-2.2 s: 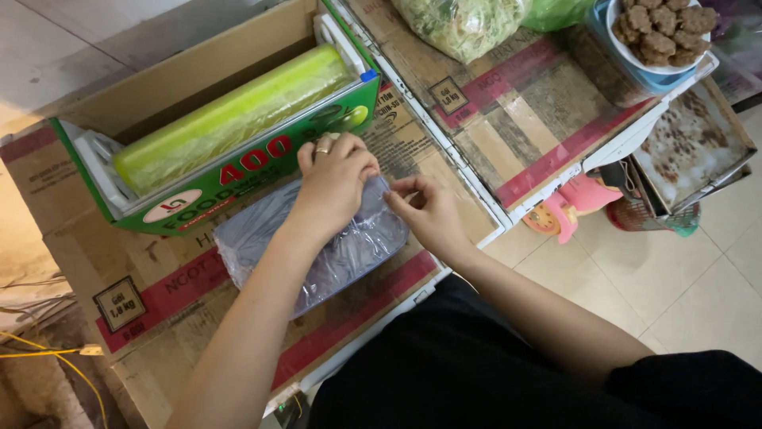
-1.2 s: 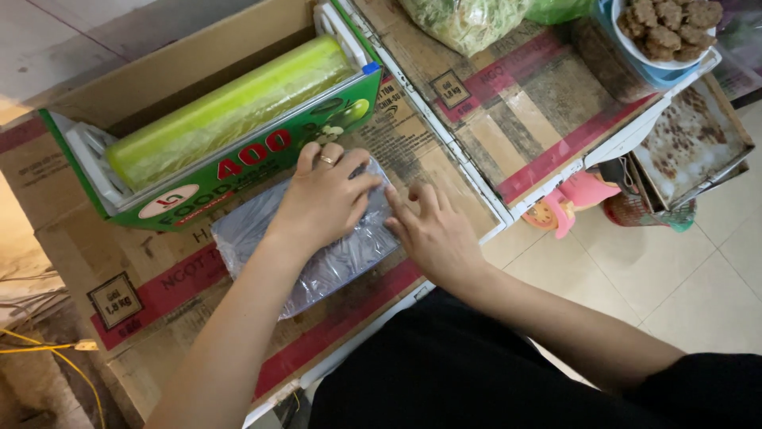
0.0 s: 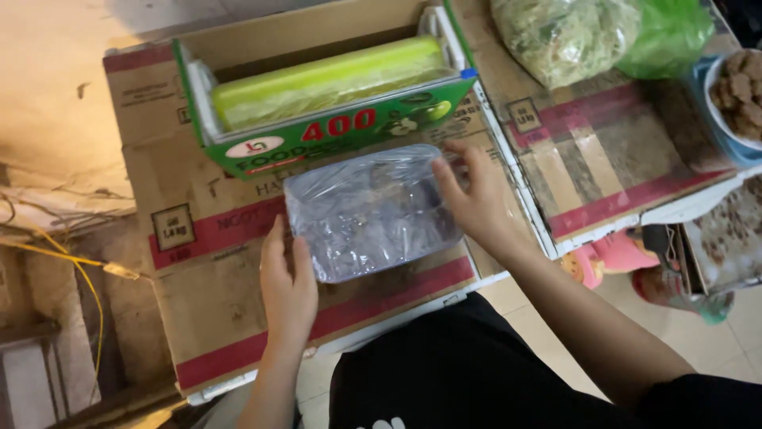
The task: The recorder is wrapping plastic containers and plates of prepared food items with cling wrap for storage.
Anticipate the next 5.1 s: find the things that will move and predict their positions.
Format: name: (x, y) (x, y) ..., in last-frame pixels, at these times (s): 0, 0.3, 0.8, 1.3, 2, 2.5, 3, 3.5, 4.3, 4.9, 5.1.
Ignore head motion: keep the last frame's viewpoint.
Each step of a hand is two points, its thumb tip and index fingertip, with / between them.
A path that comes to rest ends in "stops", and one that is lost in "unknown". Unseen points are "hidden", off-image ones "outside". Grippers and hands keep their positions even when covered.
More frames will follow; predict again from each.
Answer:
left hand: (304, 243)/(284, 219) (306, 240)/(293, 221) (337, 260)/(299, 221) (343, 222)/(292, 188) (334, 209)/(307, 169) (374, 229)/(346, 174) (358, 215)/(344, 171) (369, 213)/(315, 179) (364, 278)/(336, 235) (327, 284)/(308, 243) (307, 277)/(291, 249)
right hand: (434, 163)/(442, 150) (336, 212)/(333, 202) (304, 227)/(299, 214) (393, 177)/(394, 174) (427, 170)/(435, 135) (372, 228)/(377, 169) (364, 204)/(354, 163) (409, 200)/(431, 154) (375, 276)/(359, 234) (424, 253)/(411, 219) (466, 221)/(461, 191)

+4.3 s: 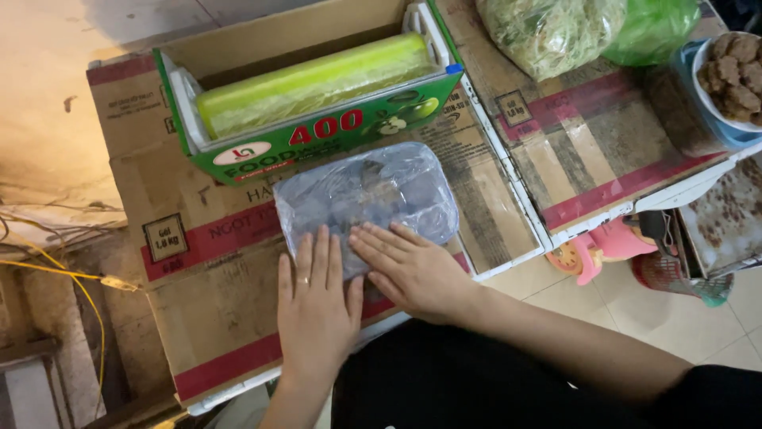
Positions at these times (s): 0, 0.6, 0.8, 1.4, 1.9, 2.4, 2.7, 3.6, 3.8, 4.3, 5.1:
translucent lavender food container: (367, 211) (368, 217) (372, 220) (373, 215) (373, 216) (403, 214) (536, 183) (559, 147) (651, 113) stops
white plate of meat patties: (732, 80) (732, 80) (732, 80) (732, 80) (732, 80) (732, 80) (732, 80) (732, 80) (732, 80) (728, 87) (455, 189)
left hand: (362, 280)/(332, 238) (325, 288)/(304, 248) (305, 281)/(287, 254) (308, 243)/(298, 246) (282, 213)/(296, 198) (308, 203)/(335, 186) (458, 161)/(456, 143) (490, 112)/(470, 131) (579, 80)/(551, 79) (717, 50)/(687, 85) (395, 211)/(409, 218)
right hand: (373, 278)/(355, 236) (421, 251)/(407, 219) (462, 218)/(455, 188) (450, 210)/(442, 194) (453, 158)/(428, 175) (491, 165)/(449, 168) (654, 160)/(579, 159) outside outside outside (541, 138)/(518, 152)

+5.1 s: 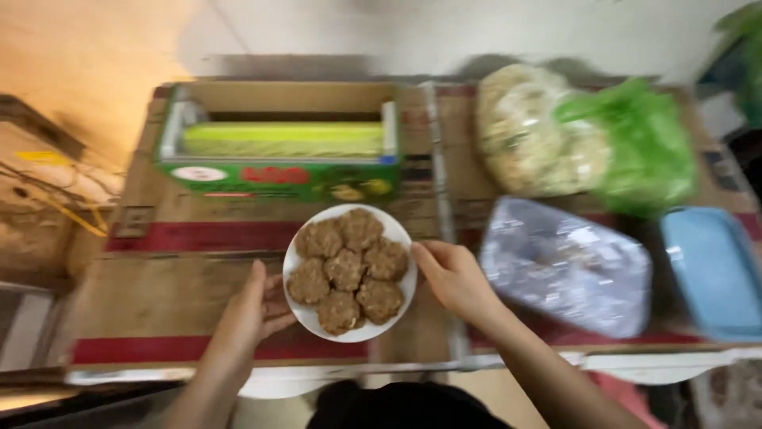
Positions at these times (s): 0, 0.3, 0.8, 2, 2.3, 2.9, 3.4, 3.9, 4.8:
white plate of meat patties: (349, 272) (297, 284) stops
sheet of clear cling wrap: hidden hidden (278, 147) (183, 60) (203, 262) (295, 268) (302, 251) (307, 246) (308, 247)
left hand: (256, 266)/(293, 281) (213, 282)/(246, 295) (183, 142)/(179, 147) outside (48, 375)/(35, 395) (225, 365)/(209, 378) (236, 304)/(239, 302) (220, 291)/(218, 285) (400, 161)/(392, 149)
right hand: (417, 251)/(407, 258) (348, 261)/(353, 276) (350, 120)/(377, 164) outside (379, 333)/(371, 343) (377, 332)/(378, 337) (365, 280)/(370, 287) (375, 263)/(371, 287) (389, 177)/(385, 180)

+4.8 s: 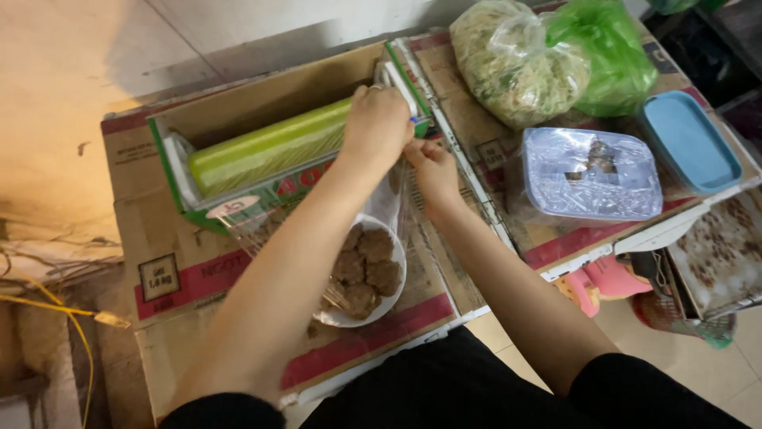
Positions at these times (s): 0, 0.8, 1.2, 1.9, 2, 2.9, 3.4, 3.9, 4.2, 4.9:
white plate of meat patties: (356, 269) (356, 269) (356, 269) (356, 269) (356, 269) (355, 290) (355, 292) (358, 295) (357, 294) (377, 268)
sheet of clear cling wrap: (343, 238) (327, 241) (325, 244) (348, 270) (350, 273) (355, 288) (357, 291) (359, 293) (358, 293) (373, 271)
left hand: (408, 125)/(397, 116) (181, 203)/(156, 217) (196, 222)/(211, 254) (250, 264)/(258, 268) (260, 274)/(266, 278) (284, 335)/(292, 320) (294, 315)/(305, 316) (313, 329)/(313, 323) (290, 327)/(304, 327) (299, 314)/(310, 318)
right hand: (404, 144)/(399, 148) (399, 138)/(402, 150) (404, 142)/(404, 150) (411, 204)/(411, 206) (402, 223)/(403, 234) (416, 251)/(404, 271) (410, 240)/(411, 276) (391, 247)/(406, 274) (398, 255)/(404, 271) (430, 235)/(413, 240)

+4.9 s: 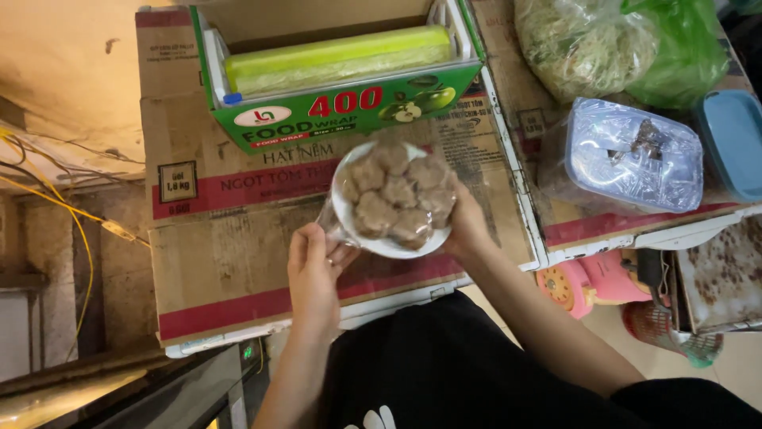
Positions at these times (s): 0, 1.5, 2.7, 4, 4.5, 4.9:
white plate of meat patties: (394, 198) (393, 149) (312, 194) (335, 198) (393, 243) (403, 251)
sheet of clear cling wrap: (389, 200) (402, 154) (323, 190) (329, 205) (387, 248) (397, 256)
left hand: (311, 223)/(320, 231) (273, 186)/(293, 152) (211, 178)/(252, 159) (212, 201)/(257, 176) (279, 211)/(332, 202) (295, 205)/(344, 198)
right hand: (455, 173)/(435, 178) (494, 144)/(476, 130) (442, 158)/(423, 176) (469, 203)/(422, 160) (460, 141)/(412, 183) (404, 131)/(349, 131)

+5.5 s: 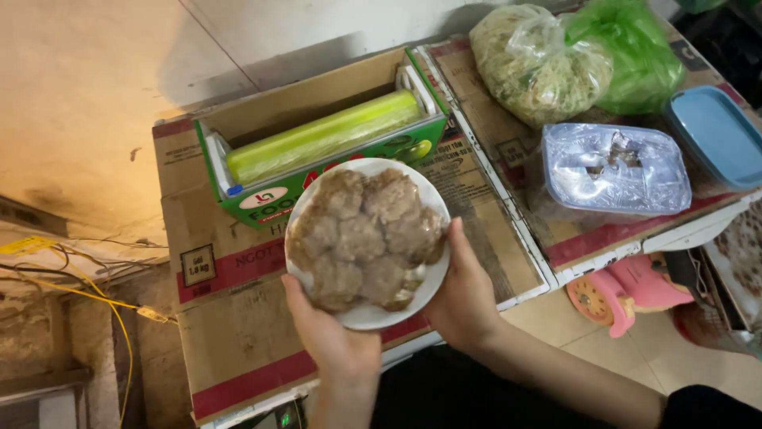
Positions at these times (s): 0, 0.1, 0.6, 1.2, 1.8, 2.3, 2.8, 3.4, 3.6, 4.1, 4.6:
white plate of meat patties: (368, 243) (372, 244) (396, 291) (381, 262) (382, 242) (386, 274) (350, 234) (413, 275) (451, 266) (619, 165) (591, 149)
sheet of clear cling wrap: (368, 243) (372, 244) (396, 291) (381, 262) (382, 242) (386, 274) (350, 234) (413, 275) (451, 266) (619, 165) (591, 149)
left hand: (289, 281)/(312, 247) (296, 295)/(317, 252) (310, 256)/(349, 226) (291, 266)/(329, 244) (283, 288)/(342, 246) (291, 259)/(350, 243) (280, 291)/(299, 241) (342, 255)/(386, 240) (390, 255)/(418, 241) (573, 162)/(562, 150) (548, 161)/(535, 157)
right hand: (454, 221)/(402, 209) (455, 211)/(402, 208) (427, 208)/(400, 226) (440, 182)/(394, 182) (448, 174)/(408, 185) (414, 180)/(372, 193) (429, 196)/(379, 198) (483, 224)/(448, 233) (550, 224)/(502, 221) (755, 128)/(702, 120) (699, 135)/(706, 110)

